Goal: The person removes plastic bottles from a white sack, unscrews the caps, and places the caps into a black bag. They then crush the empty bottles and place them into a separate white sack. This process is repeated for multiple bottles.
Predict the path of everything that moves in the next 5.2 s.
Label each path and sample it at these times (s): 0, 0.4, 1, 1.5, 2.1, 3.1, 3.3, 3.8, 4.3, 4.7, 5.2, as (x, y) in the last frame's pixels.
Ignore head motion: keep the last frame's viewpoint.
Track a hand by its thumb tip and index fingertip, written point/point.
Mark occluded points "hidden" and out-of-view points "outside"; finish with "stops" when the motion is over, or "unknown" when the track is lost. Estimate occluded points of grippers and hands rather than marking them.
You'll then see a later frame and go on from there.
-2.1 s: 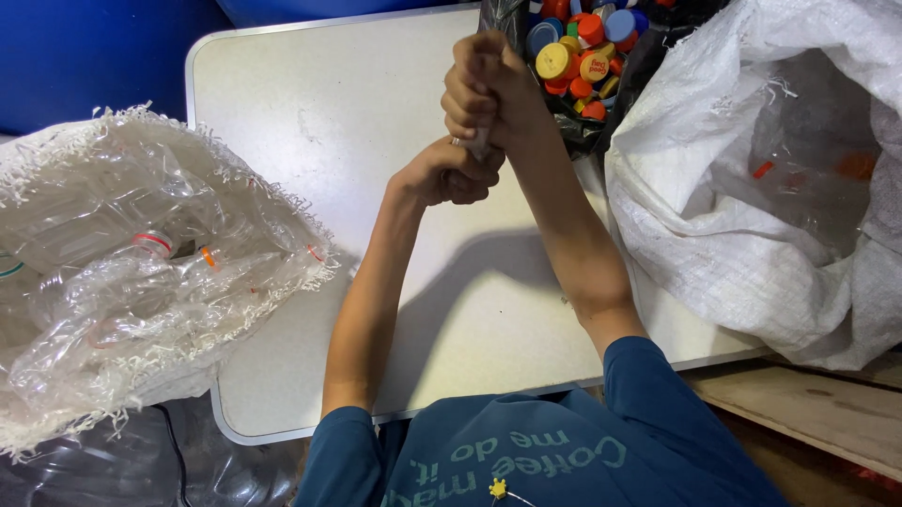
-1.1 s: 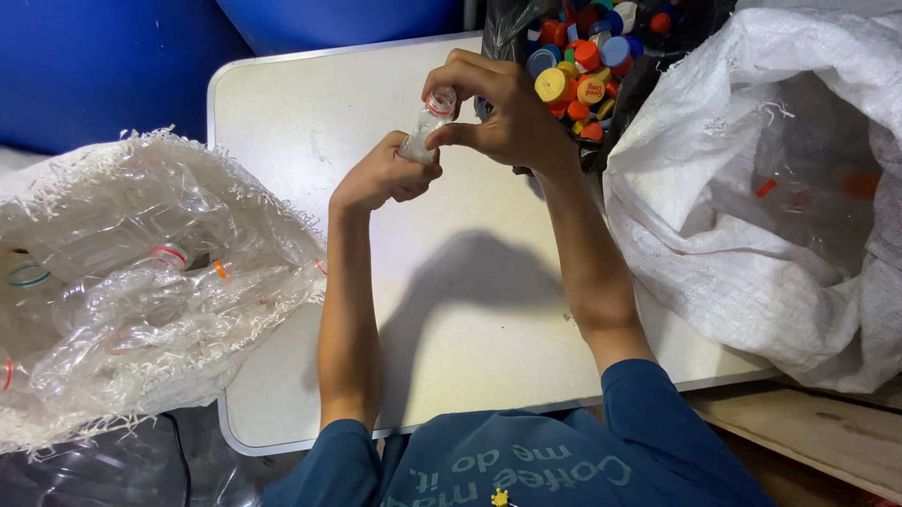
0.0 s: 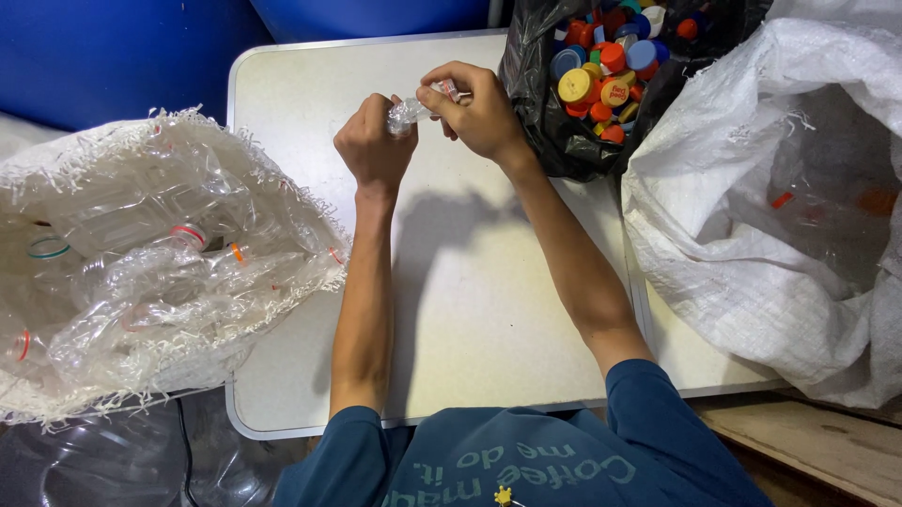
clear plastic bottle with red neck ring: (409, 111) (414, 124) (237, 220) (99, 275) (113, 245) stops
clear plastic bottle with white neck ring: hidden hidden hidden hidden hidden hidden hidden hidden hidden (813, 178) (875, 232)
left hand: (402, 96)/(391, 113) (404, 150)/(376, 121) (204, 275)/(125, 252) (57, 332)/outside (94, 325)/outside (566, 240)/(574, 220) (746, 276)/(774, 265) (770, 150)/(874, 109) (789, 136)/outside (775, 154)/(861, 122) (724, 238)/(829, 176)
right hand: (420, 88)/(422, 91) (416, 101)/(417, 98) (234, 237)/(203, 215) (71, 287)/(24, 274) (119, 273)/(97, 262) (740, 186)/(745, 182) (842, 199)/(835, 184) unknown

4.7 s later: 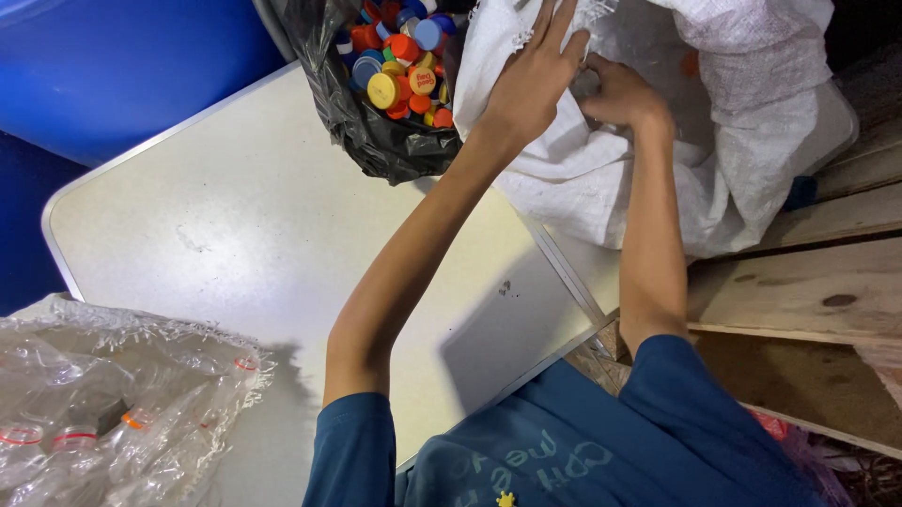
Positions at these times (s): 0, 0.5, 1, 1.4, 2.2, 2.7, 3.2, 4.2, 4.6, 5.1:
clear plastic bottle with white neck ring: (592, 85) (608, 139) (413, 183) (277, 189) (273, 218) (263, 220) (274, 250) (285, 241) (280, 244) (278, 259)
white bottle cap: hidden hidden hidden (256, 174) (236, 203) (239, 198) (219, 210) (259, 206) (273, 206) (301, 120)
left hand: (538, 88)/(580, 34) (511, 196)/(536, 119) (372, 189)/(350, 149) (255, 234)/(189, 184) (266, 249)/(231, 208) (265, 237)/(228, 212) (252, 236)/(257, 223) (270, 205)/(257, 194) (273, 210)/(258, 198) (311, 165)/(283, 136)
right hand: (577, 117)/(585, 84) (619, 175)/(652, 149) (400, 209)/(403, 145) (257, 189)/(274, 153) (230, 188)/(249, 183) (223, 175)/(258, 178) (226, 182)/(246, 179) (273, 206)/(251, 183) (287, 216)/(270, 192) (312, 132)/(298, 104)

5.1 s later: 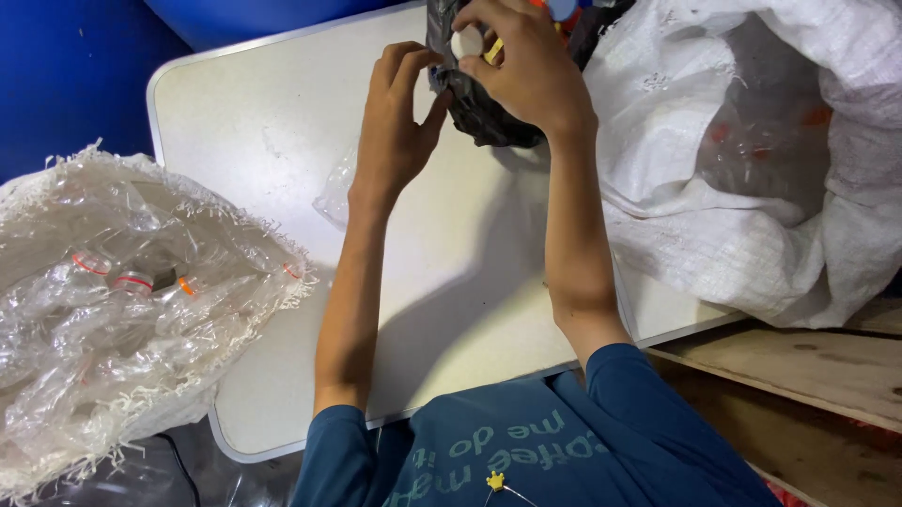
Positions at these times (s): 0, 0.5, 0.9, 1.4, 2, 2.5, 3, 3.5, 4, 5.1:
clear plastic bottle with white neck ring: (345, 186) (345, 186) (345, 186) (345, 186) (372, 112) (431, 45) (459, 50) (453, 131) (484, 51) (467, 87)
white bottle cap: (467, 44) outside (577, 1) (550, 14) (538, 12) stops
left hand: (448, 96)/(438, 57) (518, 102)/(517, 34) (519, 97)/(520, 39) (426, 159)/(407, 92) (395, 113)/(368, 45) (438, 116)/outside (444, 107)/(424, 45) (460, 187)/(471, 169) (478, 108)/(466, 95) (449, 156)/(456, 116)
right hand: (460, 63)/(458, 29) (657, 8)/outside (571, 13)/outside (561, 10)/outside (385, 65)/(397, 9) outside (472, 44)/outside (478, 141)/(436, 114) (486, 34)/outside (457, 98)/(451, 63)

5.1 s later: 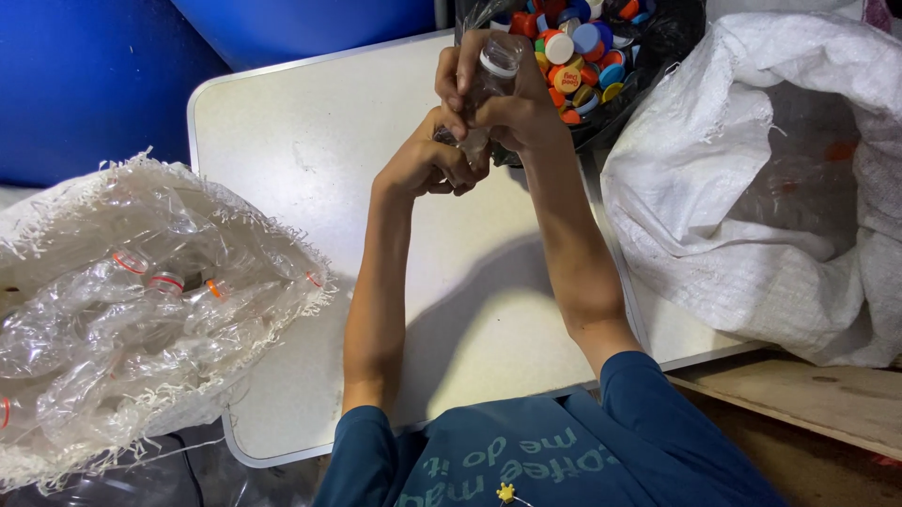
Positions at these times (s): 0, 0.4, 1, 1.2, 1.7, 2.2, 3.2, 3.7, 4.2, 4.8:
clear plastic bottle with white neck ring: (482, 110) (479, 85) (519, 67) (490, 73) (485, 86) (477, 121) (2, 309) outside hidden hidden
left hand: (461, 171)/(470, 134) (473, 149)/(472, 115) (493, 114)/(473, 66) (482, 108)/(455, 79) (480, 137)/(465, 89) (460, 177)/(470, 152) outside outside outside (12, 320)/outside
right hand: (471, 116)/(468, 83) (457, 53)/(468, 44) outside/(521, 27) (491, 19)/(499, 31) (481, 34)/(492, 56) (458, 107)/(469, 109) (62, 298)/outside outside (46, 228)/outside (17, 181)/(38, 177)

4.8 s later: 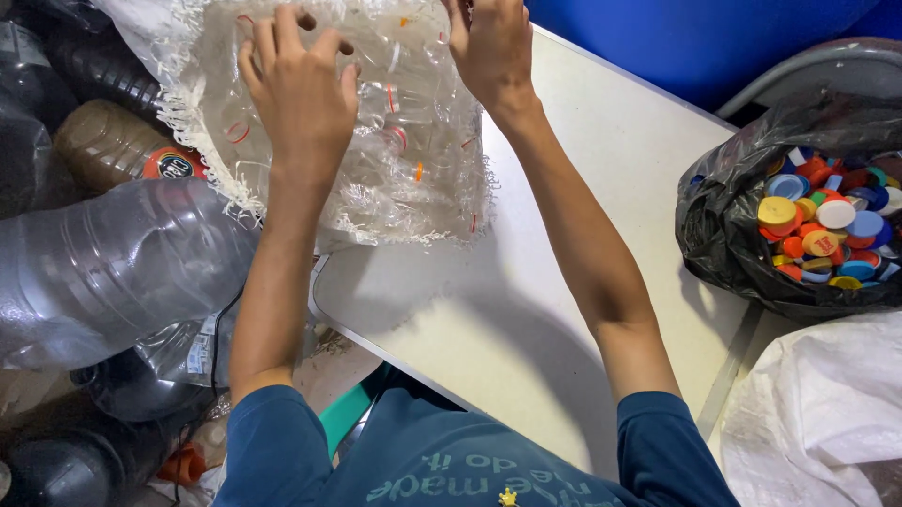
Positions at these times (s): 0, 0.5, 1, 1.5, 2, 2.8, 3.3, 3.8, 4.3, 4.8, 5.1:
clear plastic bottle with yellow neck ring: hidden hidden hidden hidden hidden outside (726, 224) (691, 215) (638, 237) (629, 240) (646, 198)
yellow bottle cap: hidden hidden hidden hidden hidden outside (817, 238) (767, 225) (771, 225) (822, 235) (814, 233)
left hand: (354, 73)/(347, 56) (457, 130)/(457, 97) (770, 369)/(802, 362) outside (846, 466)/(881, 468) (826, 361)/outside (714, 244)/(747, 197) (695, 241)/(708, 204) (684, 241)/(682, 218) (684, 231)/(684, 215) (663, 238)/(691, 216)
right hand: outside/(459, 1) (546, 79)/(565, 49) outside (793, 480)/(816, 469) outside outside (735, 202)/(756, 204) (724, 205)/(726, 211) (717, 220)/(720, 206) (743, 238)/(761, 220) (742, 230)/(757, 209)

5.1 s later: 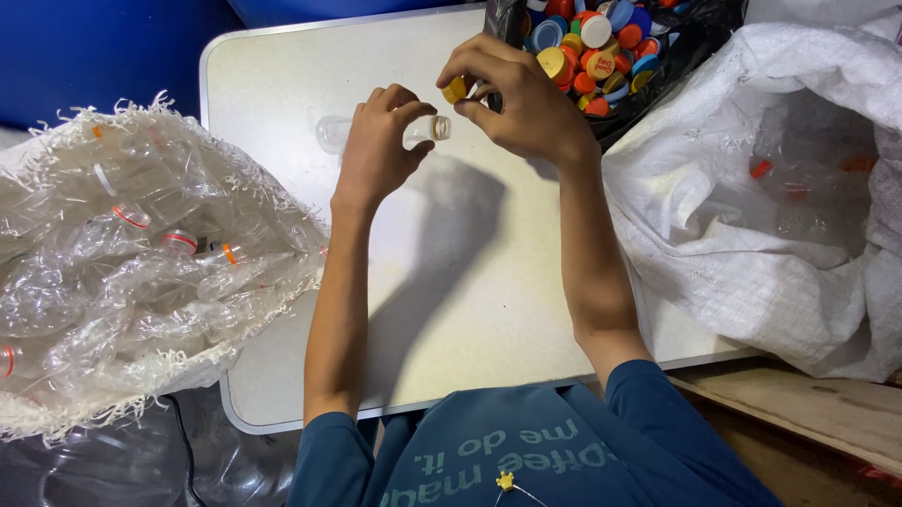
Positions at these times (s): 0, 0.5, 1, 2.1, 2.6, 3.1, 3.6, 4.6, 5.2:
clear plastic bottle with yellow neck ring: (378, 134) (384, 144) (405, 157) (398, 148) (461, 70) (499, 115) (540, 165) (548, 131) (504, 126)
yellow bottle cap: (454, 89) (469, 108) (612, 36) (660, 55) stops
left hand: (433, 148)/(434, 113) (446, 165)/(449, 140) (554, 89)/(558, 61) (400, 182)/(401, 129) (471, 113)/(418, 12) (474, 193)/(498, 141) (468, 222)/(529, 206) (530, 196)/(526, 182) (511, 186)/(490, 174)
right hand: (455, 104)/(444, 81) (461, 115)/(454, 96) (584, 51)/(601, 21) (460, 104)/(456, 74) (443, 44)/(450, 6) (539, 28)/(527, 46) (605, 121)/(576, 129) (548, 59)/(551, 86) (476, 74)/(480, 97)

